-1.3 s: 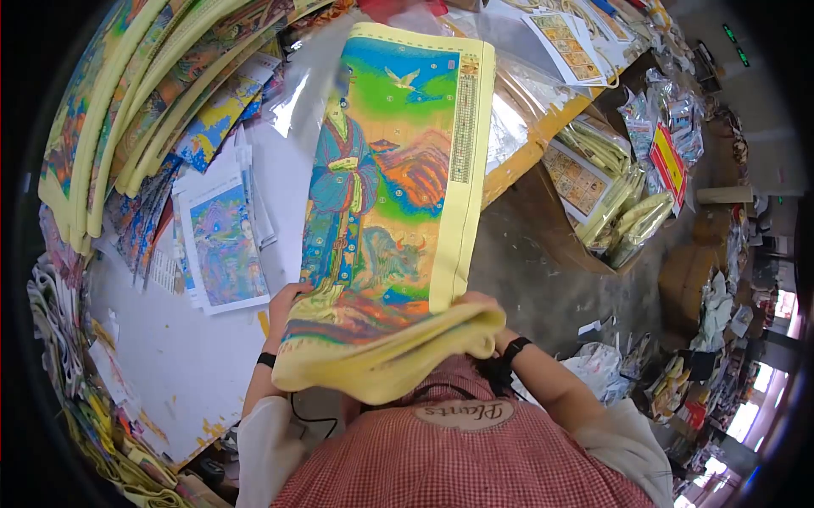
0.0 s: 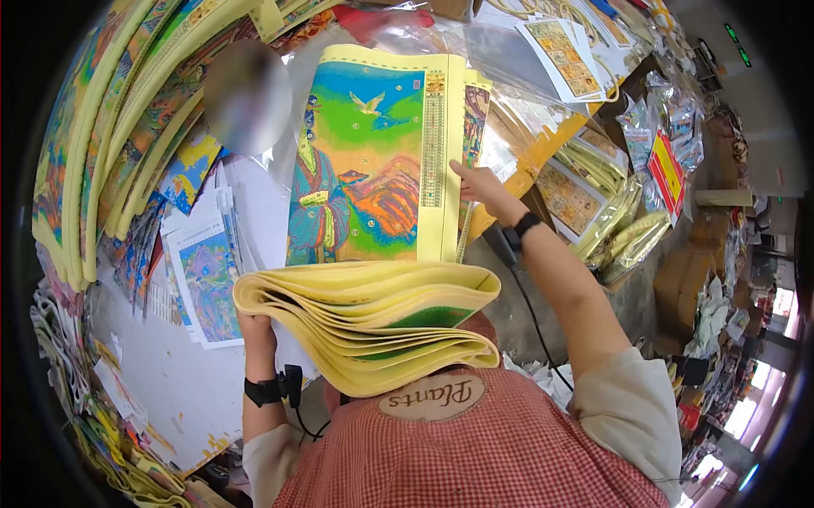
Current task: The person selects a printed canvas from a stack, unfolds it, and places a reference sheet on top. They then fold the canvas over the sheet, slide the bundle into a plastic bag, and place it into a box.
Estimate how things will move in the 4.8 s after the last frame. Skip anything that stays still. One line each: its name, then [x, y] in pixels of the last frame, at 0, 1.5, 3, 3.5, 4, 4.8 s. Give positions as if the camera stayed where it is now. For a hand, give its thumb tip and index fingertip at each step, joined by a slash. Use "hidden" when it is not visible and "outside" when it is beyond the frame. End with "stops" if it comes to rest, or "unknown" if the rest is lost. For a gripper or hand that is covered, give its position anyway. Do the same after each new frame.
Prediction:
colorful printed canvas bundle with yellow border: [379, 235] [397, 194] [398, 190] [395, 191] [396, 199] [399, 242]
left hand: [264, 302]/[262, 278] [326, 174]/[301, 190] [384, 218]/[368, 176] [320, 167]/[301, 183] [322, 171]/[313, 194] [312, 267]/[308, 237]
right hand: [454, 167]/[456, 176] [467, 200]/[480, 181] [422, 233]/[431, 196] [433, 234]/[436, 200] [469, 238]/[463, 220] [477, 267]/[479, 252]

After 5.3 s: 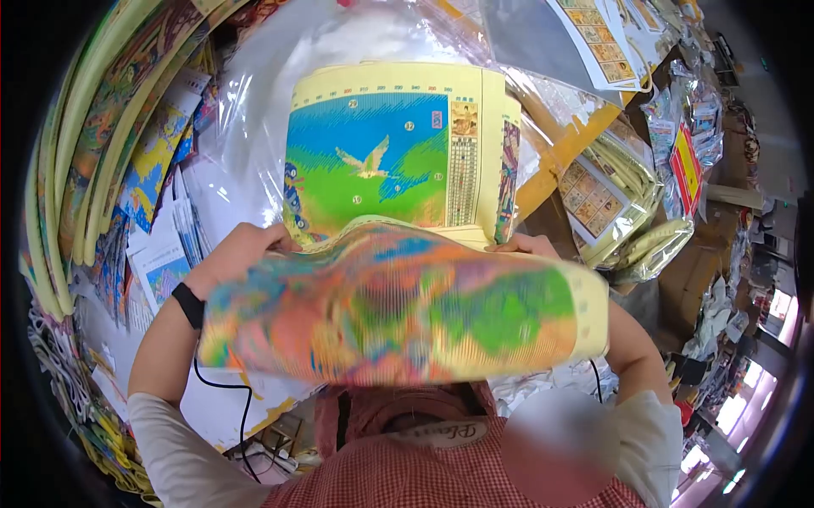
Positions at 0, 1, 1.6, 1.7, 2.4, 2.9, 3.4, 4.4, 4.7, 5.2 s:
colorful printed canvas bundle with yellow border: [401, 241] [446, 12] outside outside [370, 22] [245, 233] [252, 192] [304, 62] [355, 57] [388, 60]
left hand: [290, 269]/[291, 242] [291, 70]/[273, 90] [375, 37]/[351, 3] [378, 38]/[353, 3] [338, 132]/[319, 143] [299, 271]/[278, 267] [382, 278]/[358, 230] [412, 191]/[395, 145] stops
right hand: [511, 273]/[500, 253] [494, 169]/[481, 173] [505, 97]/[508, 61] [488, 71]/[501, 30] [469, 60]/[481, 64] [424, 203]/[453, 183] [433, 197]/[450, 186] [292, 54]/[309, 52] [521, 21]/[536, 10] [595, 76]/[605, 73]

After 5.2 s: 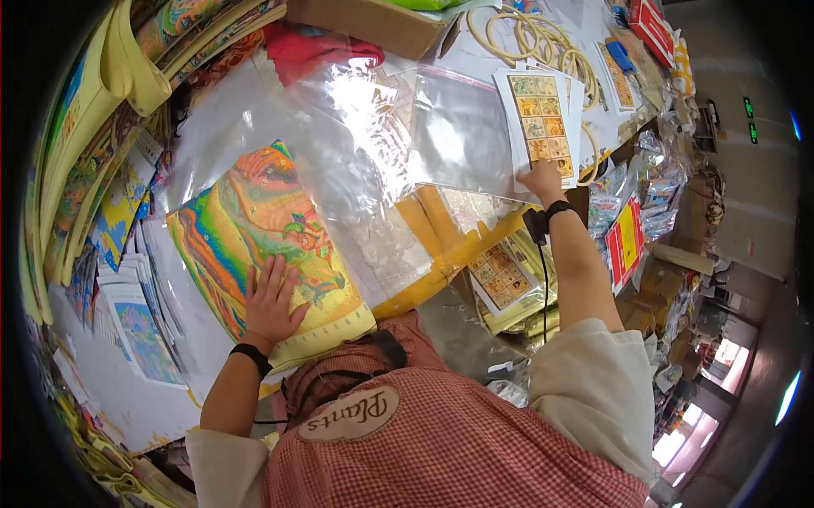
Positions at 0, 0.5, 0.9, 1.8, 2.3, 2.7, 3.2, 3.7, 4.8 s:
colorful printed canvas bundle with yellow border: [267, 254] [261, 258] [248, 279] [168, 453] [168, 453] [168, 453] [168, 453] [168, 453] [173, 351]
reference sheet with orange picture grid: [542, 127] [475, 137] [451, 146] [268, 265] [323, 237] [368, 251] [286, 276] [264, 283] [263, 278]
reference sheet with blue-purple picture: [145, 339] [145, 339] [145, 339] [145, 339] [169, 337] [237, 281] [233, 296] hidden hidden
left hand: [304, 303]/[293, 268] [304, 304]/[293, 269] [305, 305]/[292, 271] [175, 348]/[152, 345] [179, 375]/[185, 367] [214, 333]/[206, 317] [223, 335]/[223, 323] [219, 328]/[217, 315] [267, 317]/[251, 291]
right hand: [522, 175]/[537, 171] [457, 185]/[469, 188] [479, 159]/[502, 149] [329, 306]/[330, 311] [347, 301]/[349, 305] [348, 323]/[348, 329] [320, 337]/[334, 338] [329, 328]/[345, 325] [250, 177]/[258, 174]

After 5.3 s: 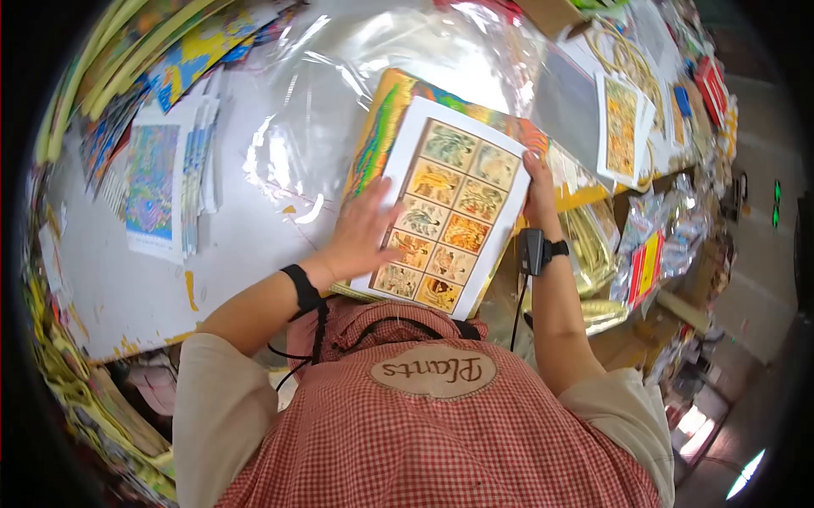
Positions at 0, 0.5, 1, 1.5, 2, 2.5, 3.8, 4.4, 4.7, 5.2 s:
colorful printed canvas bundle with yellow border: [426, 190] [475, 263] [589, 309] [549, 295] [539, 286] [542, 280] [462, 245] [465, 249] [474, 255] [450, 219]
reference sheet with orange picture grid: [445, 213] [467, 281] [467, 278] [444, 257] [443, 259] [447, 264] [432, 248] [435, 248] [445, 246] [433, 205]
clear plastic bag: [350, 108] [350, 108] [471, 104] [508, 119] [522, 136] [528, 141] [469, 118] [471, 124] [474, 127] [463, 137]
left hand: [392, 242]/[396, 195] [368, 112]/[358, 86] [412, 130]/[405, 127] [490, 152]/[492, 148] [522, 194]/[522, 187] [524, 205]/[534, 203] [391, 160]/[376, 153] [399, 197]/[371, 166] [398, 209]/[371, 184] [352, 242]/[337, 231]
right hand: [522, 155]/[513, 149] [550, 278]/[538, 267] [546, 250]/[543, 236] [512, 193]/[508, 179] [505, 190]/[509, 193] [504, 188]/[494, 181] [495, 204]/[489, 197] [498, 240]/[496, 233] [495, 261]/[494, 256] [485, 280]/[481, 272]

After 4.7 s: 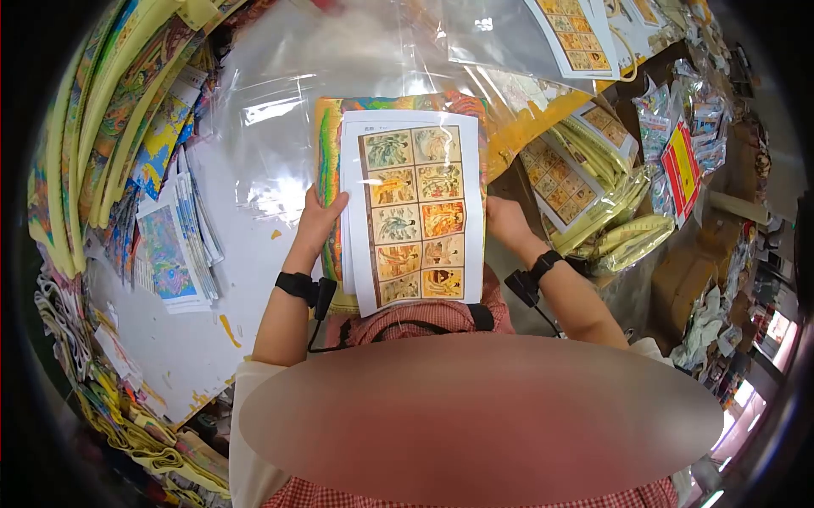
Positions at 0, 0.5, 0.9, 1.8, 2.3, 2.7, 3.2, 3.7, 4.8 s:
colorful printed canvas bundle with yellow border: [401, 206] [373, 182] [363, 196] [318, 154] [322, 128] [304, 150] [322, 147] [324, 149] [271, 128]
reference sheet with orange picture grid: [415, 212] [389, 178] [383, 171] [365, 113] [351, 91] [325, 109] [325, 116] [331, 115] hidden
clear plastic bag: [375, 89] [350, 105] [351, 145] [312, 135] [324, 134] [307, 155] [324, 153] [329, 156] [268, 121]
left hand: [346, 194]/[325, 183] [321, 240]/[315, 236] [305, 206]/[317, 214] [326, 250]/[326, 235] [345, 257]/[348, 263] [320, 257]/[323, 259] [310, 267]/[323, 268] [313, 273]/[318, 282] [127, 228]/[152, 225]
right hand: [482, 209]/[480, 205] [475, 233]/[470, 226] [448, 162]/[434, 172] [445, 227]/[452, 237] [358, 196]/[348, 198] [412, 221]/[413, 213] [321, 282]/[322, 278] [422, 265]/[424, 260] [415, 96]/[429, 95]

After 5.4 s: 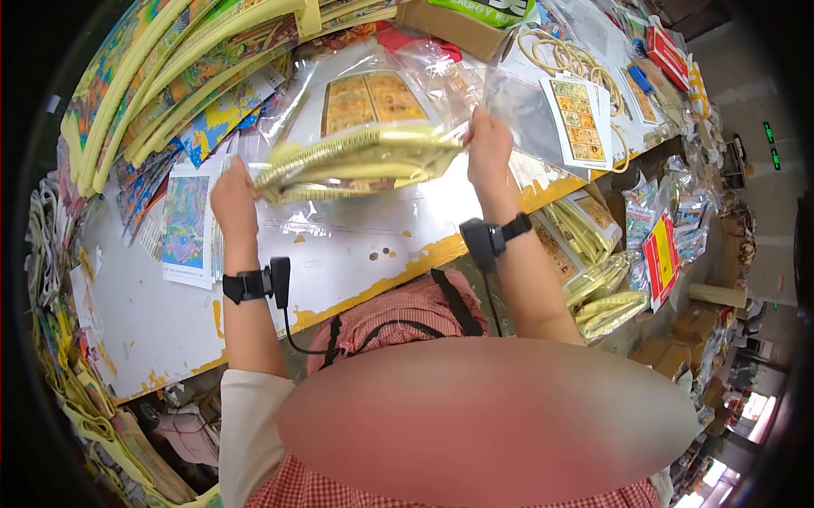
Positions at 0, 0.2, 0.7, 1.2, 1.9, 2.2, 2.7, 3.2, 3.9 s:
colorful printed canvas bundle with yellow border: [360, 150] [365, 155] [376, 176] [379, 176] [667, 316] [670, 319] [680, 300] [680, 300] [622, 220]
reference sheet with orange picture grid: [369, 104] [367, 136] [372, 163] [376, 166] [645, 284] [635, 281] hidden hidden hidden
clear plastic bag: [362, 127] [365, 140] [378, 164] [382, 169] [670, 315] [672, 318] [680, 300] [680, 300] [622, 220]
left hand: [241, 162]/[251, 188] [283, 214]/[285, 232] [292, 229]/[287, 238] [283, 192]/[298, 202] [585, 248]/[582, 239] [591, 293]/[583, 276] [395, 306]/[391, 303] [358, 315]/[360, 315] [363, 303]/[365, 305]
right hand: [474, 111]/[466, 131] [454, 179]/[452, 197] [443, 211]/[449, 216] [404, 206]/[408, 204] [630, 330]/[611, 314] [612, 322]/[620, 318] [568, 297]/[580, 291] [644, 282]/[642, 267] [619, 239]/[615, 245]

